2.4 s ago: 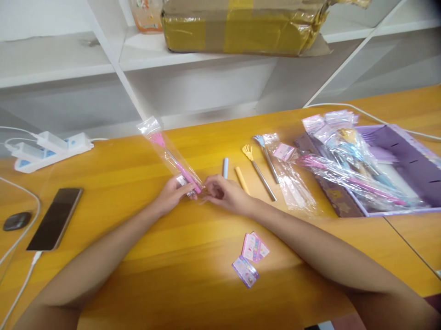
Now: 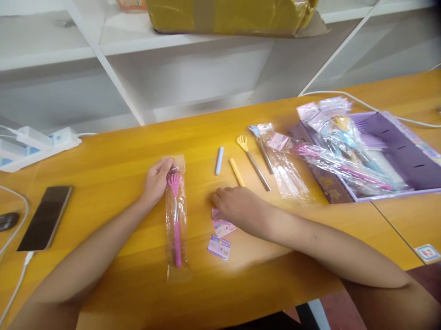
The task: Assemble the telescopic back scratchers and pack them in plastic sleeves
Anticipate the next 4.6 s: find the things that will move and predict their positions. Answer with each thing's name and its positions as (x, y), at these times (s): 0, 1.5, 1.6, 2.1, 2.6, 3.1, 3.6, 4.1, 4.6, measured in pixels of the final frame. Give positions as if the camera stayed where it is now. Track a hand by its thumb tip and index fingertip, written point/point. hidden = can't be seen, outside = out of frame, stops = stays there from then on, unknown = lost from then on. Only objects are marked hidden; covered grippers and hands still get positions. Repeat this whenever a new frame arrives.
pink back scratcher in clear sleeve: (176, 220) (181, 239) (182, 239) (183, 238) (184, 235) (185, 235) (184, 235) (185, 233) (186, 238)
pink label card: (224, 225) (194, 185) (194, 182) (200, 173) (200, 173) (201, 172) (199, 176) (197, 174) (199, 182)
left hand: (171, 159)/(175, 168) (191, 176)/(192, 176) (193, 180)/(195, 176) (196, 185)/(197, 174) (194, 185)/(197, 173) (195, 185)/(197, 174) (196, 183)/(195, 172) (194, 182)/(196, 170) (197, 190)/(205, 178)
right hand: (218, 216)/(222, 208) (200, 189)/(198, 192) (202, 185)/(201, 187) (202, 177)/(202, 173) (202, 176)/(206, 174) (202, 178)/(201, 170) (200, 180)/(198, 173) (207, 168)/(204, 169) (207, 169)/(205, 167)

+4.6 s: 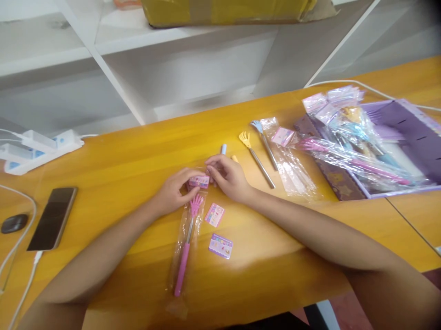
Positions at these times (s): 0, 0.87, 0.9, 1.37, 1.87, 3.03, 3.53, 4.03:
pink back scratcher in clear sleeve: (188, 238) (192, 235) (192, 234) (191, 232) (193, 229) outside (371, 110) (392, 128)
pink label card: (199, 182) (198, 178) (198, 178) (197, 176) (195, 172) (412, 29) (349, 84) (346, 87)
left hand: (198, 189)/(206, 176) (195, 181)/(194, 166) (194, 180)/(194, 165) (196, 181)/(194, 171) (191, 174)/(187, 164) (175, 160)/(184, 167) (177, 161)/(185, 169) (178, 163)/(185, 171)
right hand: (208, 167)/(206, 165) (200, 178)/(200, 175) (199, 179)/(200, 176) (199, 182)/(197, 174) (202, 176)/(198, 160) (395, 112)/(400, 110) (336, 143)/(358, 101) (331, 138)/(363, 110)

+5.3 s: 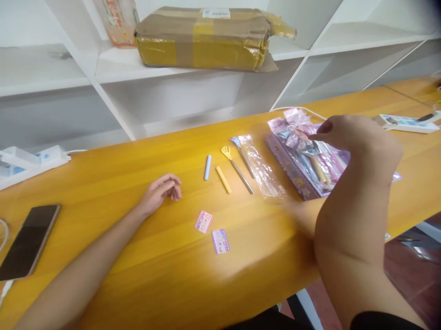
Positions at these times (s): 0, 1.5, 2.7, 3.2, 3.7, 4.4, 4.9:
light blue handle grip: (207, 168) (189, 185) (192, 196) (192, 194) (186, 189) (187, 191) (188, 192)
blue claw with telescopic metal rod: (243, 158) (188, 196) (231, 160) (231, 167) (214, 160) (211, 167) (208, 175)
left hand: (175, 181)/(178, 185) (187, 192)/(187, 188) (192, 201)/(188, 210) (192, 197)/(183, 208) stops
right hand: (307, 137)/(315, 137) (202, 181)/(193, 178) (223, 145)/(225, 176) (217, 157)/(217, 184) (234, 128)/(225, 144) (225, 145)/(218, 159) (219, 159)/(213, 172)

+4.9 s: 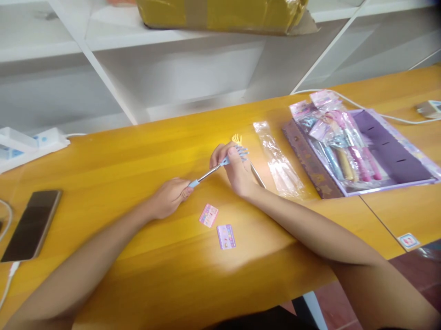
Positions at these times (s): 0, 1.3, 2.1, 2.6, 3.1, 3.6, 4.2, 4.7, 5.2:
light blue handle grip: (193, 184) (192, 187) (173, 169) (138, 192) (86, 220) (121, 211) (179, 191) stops
blue claw with telescopic metal rod: (218, 167) (212, 178) (202, 163) (222, 172) (223, 191) (218, 191) (199, 191) (198, 191) (203, 191)
left hand: (194, 188)/(184, 198) (196, 190)/(185, 199) (176, 176)/(172, 178) (145, 197)/(122, 207) (97, 221)/(77, 229) (110, 214)/(112, 218) (166, 194)/(168, 198) stops
right hand: (232, 147)/(223, 163) (220, 165)/(211, 178) (217, 167)/(210, 165) (296, 159)/(287, 168) (332, 170)/(332, 170) (310, 173)/(300, 172) (215, 193)/(210, 194) (213, 192)/(212, 194) (218, 190)/(217, 195)

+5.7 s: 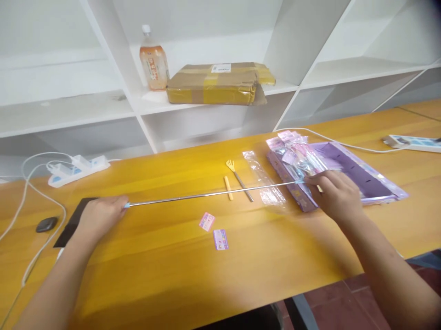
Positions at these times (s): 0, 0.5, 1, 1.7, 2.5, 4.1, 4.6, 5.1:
light blue handle grip: (126, 205) (132, 211) (188, 197) (188, 204) (133, 213) (188, 185) stops
blue claw with telescopic metal rod: (220, 192) (223, 197) (208, 193) (200, 202) (221, 200) (196, 171) (194, 167) (196, 166)
clear plastic sleeve: (263, 178) (263, 178) (263, 178) (263, 178) (263, 178) hidden (250, 169) (182, 172)
left hand: (121, 205)/(119, 210) (127, 211)/(124, 217) (179, 200)/(179, 204) (187, 204)/(185, 207) (125, 213)/(125, 219) (189, 188)/(191, 185) (190, 187)/(191, 187) (200, 190)/(199, 195)
right hand: (303, 178)/(304, 184) (305, 184)/(303, 186) (226, 190)/(224, 194) (210, 202)/(211, 206) (302, 186)/(303, 192) unknown

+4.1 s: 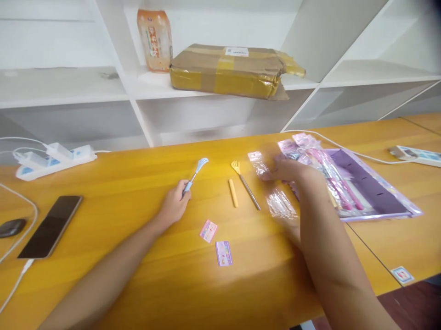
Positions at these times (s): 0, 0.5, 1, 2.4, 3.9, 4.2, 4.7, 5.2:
blue claw with telescopic metal rod: (197, 171) (195, 167) (199, 167) hidden (199, 185) (203, 183) (204, 183) (200, 185)
clear plastic sleeve: hidden (262, 175) (182, 176) (163, 173) (163, 176) stops
left hand: (188, 191)/(191, 187) (191, 190)/(191, 190) (202, 195)/(200, 201) (181, 178)/(180, 179) (183, 178)/(185, 182) (185, 177)/(187, 183) (185, 178)/(185, 182) (190, 184)/(189, 186)

